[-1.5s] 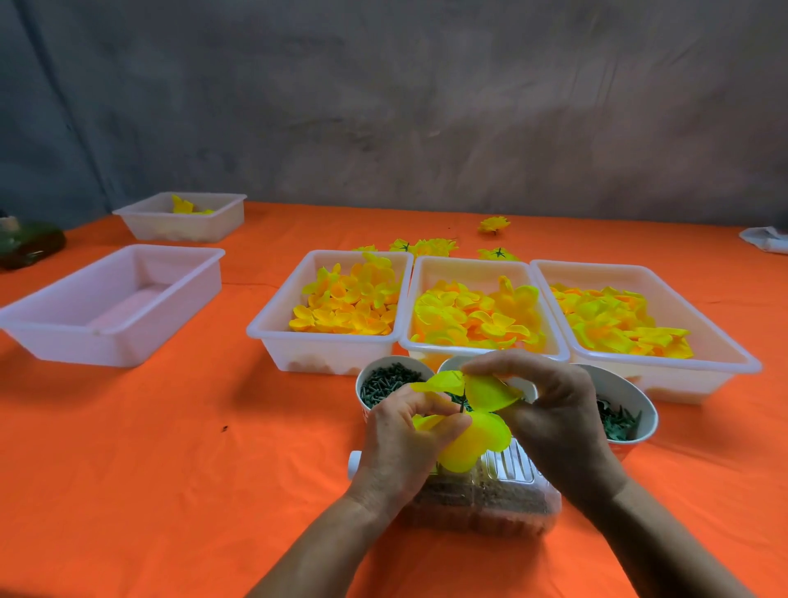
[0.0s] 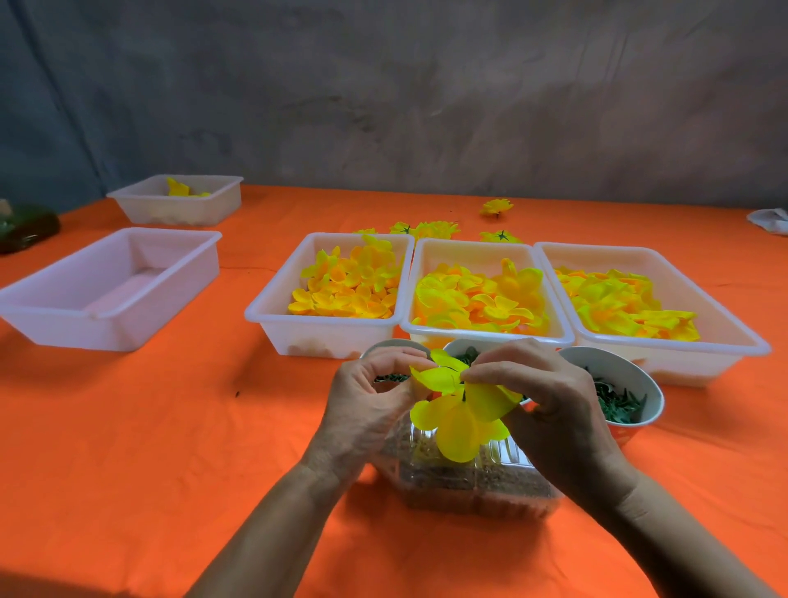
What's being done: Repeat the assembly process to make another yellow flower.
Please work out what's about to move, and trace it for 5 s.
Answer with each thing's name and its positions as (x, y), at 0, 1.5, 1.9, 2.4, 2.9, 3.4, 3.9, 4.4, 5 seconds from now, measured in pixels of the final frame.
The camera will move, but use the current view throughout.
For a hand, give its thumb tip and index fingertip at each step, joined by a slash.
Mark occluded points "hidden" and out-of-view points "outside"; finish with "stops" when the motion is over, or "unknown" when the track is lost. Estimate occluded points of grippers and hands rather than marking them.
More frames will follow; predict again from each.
yellow fabric petal layer: (463, 385) (468, 397) (469, 399) (471, 398) (468, 402) (470, 404) (470, 406) (470, 412) (469, 413)
left hand: (439, 381)/(439, 368) (433, 397)/(433, 387) (427, 400)/(433, 390) (431, 407)/(434, 401) (430, 417)/(449, 384) (455, 403)/(463, 388) (456, 398)/(462, 390) (448, 410)/(459, 400) (455, 415)/(458, 410)
right hand: (486, 391)/(465, 377) (488, 396)/(482, 381) (496, 397)/(494, 365) (526, 377)/(513, 358) (483, 401)/(485, 370) (478, 391)/(481, 368) (477, 390)/(481, 373) (476, 399)/(478, 383) (474, 404)/(479, 389)

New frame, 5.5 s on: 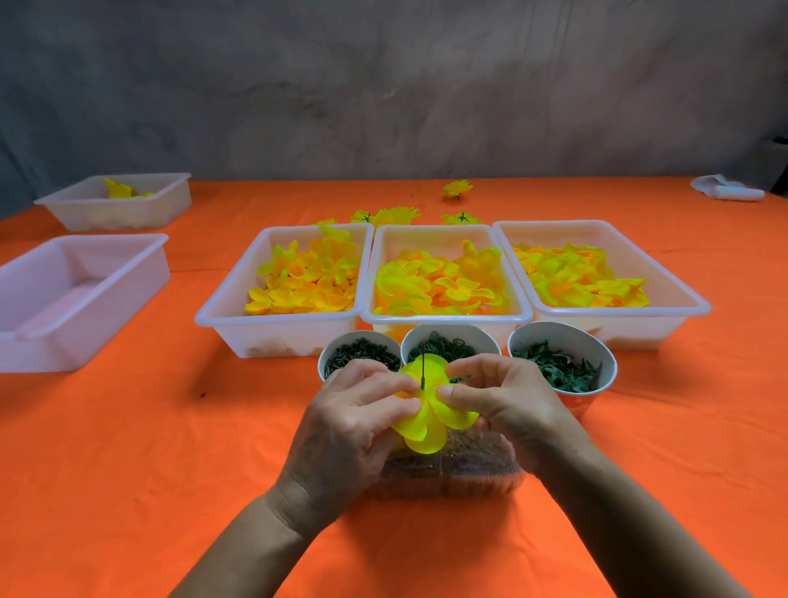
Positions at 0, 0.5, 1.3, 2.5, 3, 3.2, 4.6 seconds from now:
left hand: (407, 410)/(415, 404) (427, 405)/(416, 414) (428, 391)/(422, 389) (428, 391)/(420, 377) (436, 394)/(428, 395) stops
right hand: (433, 392)/(438, 373) (431, 394)/(437, 384) (432, 394)/(438, 386) (537, 282)/(530, 279) (537, 271)/(542, 268) (551, 271)/(546, 276) (574, 262)/(589, 229)

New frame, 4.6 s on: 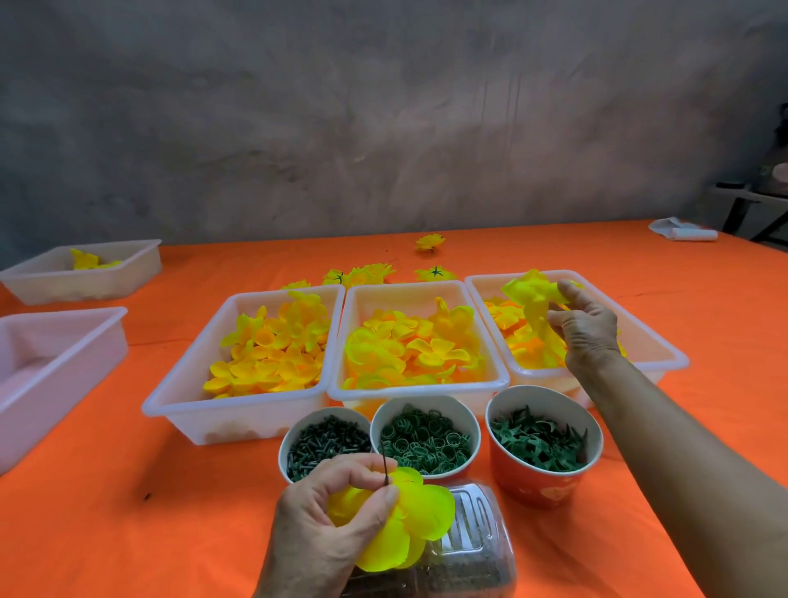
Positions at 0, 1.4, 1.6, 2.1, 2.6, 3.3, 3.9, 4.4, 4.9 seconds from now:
yellow four-petal fabric layer: (537, 296) (541, 284) (526, 284) (428, 350) (387, 411) (376, 429) (377, 433) (372, 449) (371, 432)
left hand: (405, 502)/(389, 499) (400, 495)/(393, 492) (406, 488)/(391, 493) (403, 488)/(391, 487) (398, 488)/(393, 483) stops
right hand: (545, 319)/(556, 284) (539, 307)/(544, 307) (518, 308)/(526, 293) (421, 363)/(419, 357) (386, 427)/(376, 431) (389, 443)/(368, 439) (388, 453)/(369, 442) (390, 446)/(380, 435) (386, 445)/(364, 428)

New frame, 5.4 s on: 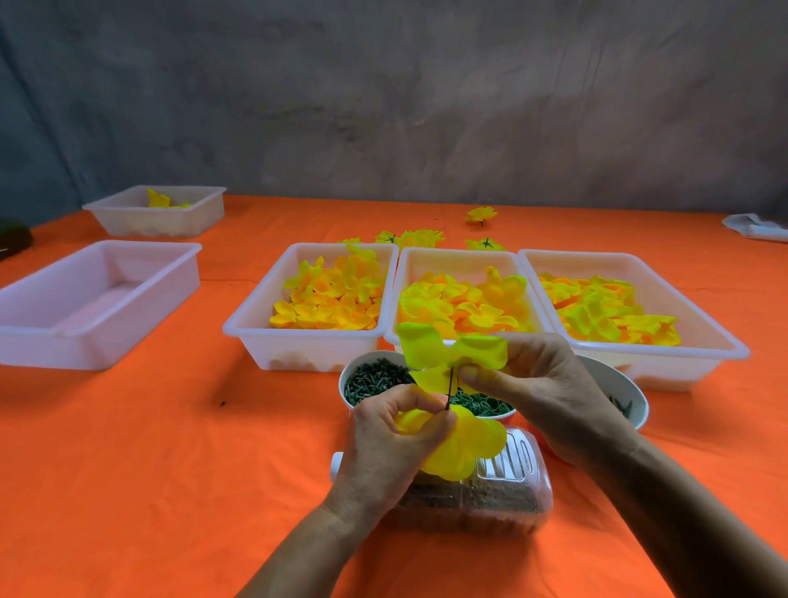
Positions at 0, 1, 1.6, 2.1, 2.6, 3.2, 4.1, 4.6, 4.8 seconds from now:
yellow four-petal fabric layer: (451, 358) (450, 403) (449, 408) stops
left hand: (452, 412)/(450, 412) (459, 418)/(448, 408) (452, 424)/(448, 416) (456, 419)/(450, 410) (443, 413)/(452, 406) (434, 370)/(441, 392) (447, 381)/(447, 406) (433, 408)/(443, 421) (434, 410)/(430, 422)
right hand: (461, 374)/(445, 360) (471, 391)/(454, 398) (487, 372)/(479, 345) (443, 409)/(435, 358) (448, 408)/(433, 373) (447, 401)/(436, 364) (450, 403)/(438, 369) (447, 407)/(439, 366) (443, 411)/(436, 370)

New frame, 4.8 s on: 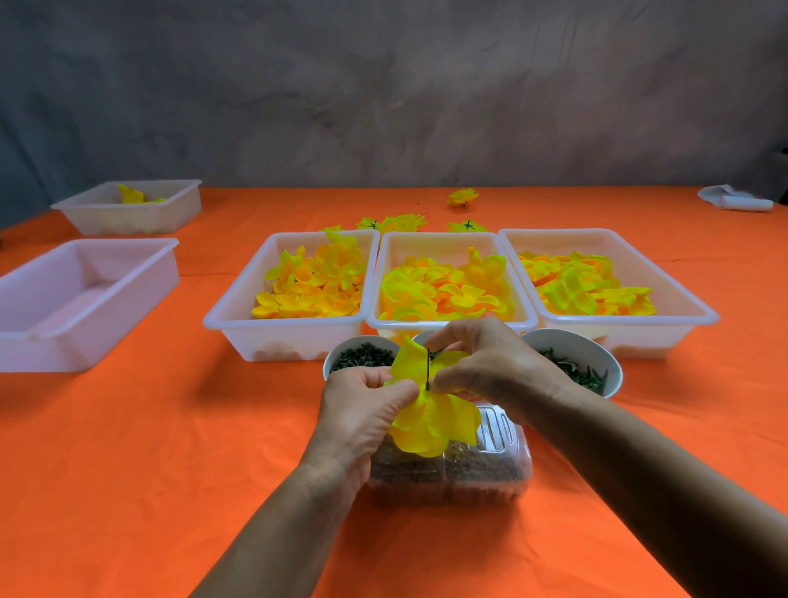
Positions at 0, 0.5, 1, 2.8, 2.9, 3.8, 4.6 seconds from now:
yellow four-petal fabric layer: (430, 390) (428, 395) (427, 401) hidden (439, 410) stops
yellow four-petal fabric layer: hidden hidden hidden hidden hidden (558, 289) (579, 285)
left hand: (415, 389)/(409, 400) (415, 393)/(396, 399) (425, 388)/(430, 370) unknown
right hand: (424, 389)/(415, 350) (423, 395)/(425, 358) (421, 387)/(420, 379) (562, 304)/(563, 278) (557, 309)/(564, 298) (573, 298)/(559, 277) (579, 285)/(589, 274)

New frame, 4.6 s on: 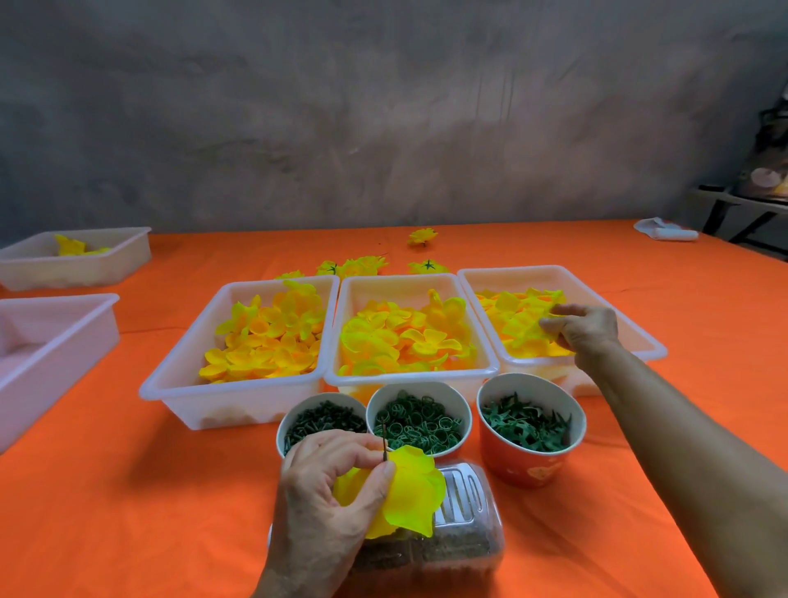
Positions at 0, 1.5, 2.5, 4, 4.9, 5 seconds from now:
yellow artificial flower on thin stem: (394, 491) (396, 497) (394, 505) (385, 504) (374, 507) (372, 511)
yellow four-petal fabric layer: (400, 486) (401, 492) (399, 501) (390, 499) (378, 501) (376, 504)
yellow four-petal fabric layer: (537, 325) (409, 396) (389, 422) (390, 418) (387, 424) (384, 430)
left hand: (398, 465)/(390, 448) (397, 459)/(390, 452) (396, 459)/(392, 446) (395, 468)/(407, 435) (309, 404)/(346, 450) (345, 417)/(370, 442)
right hand: (536, 325)/(545, 313) (402, 401)/(390, 382) (381, 431)/(372, 404) (382, 422)/(376, 413) stops

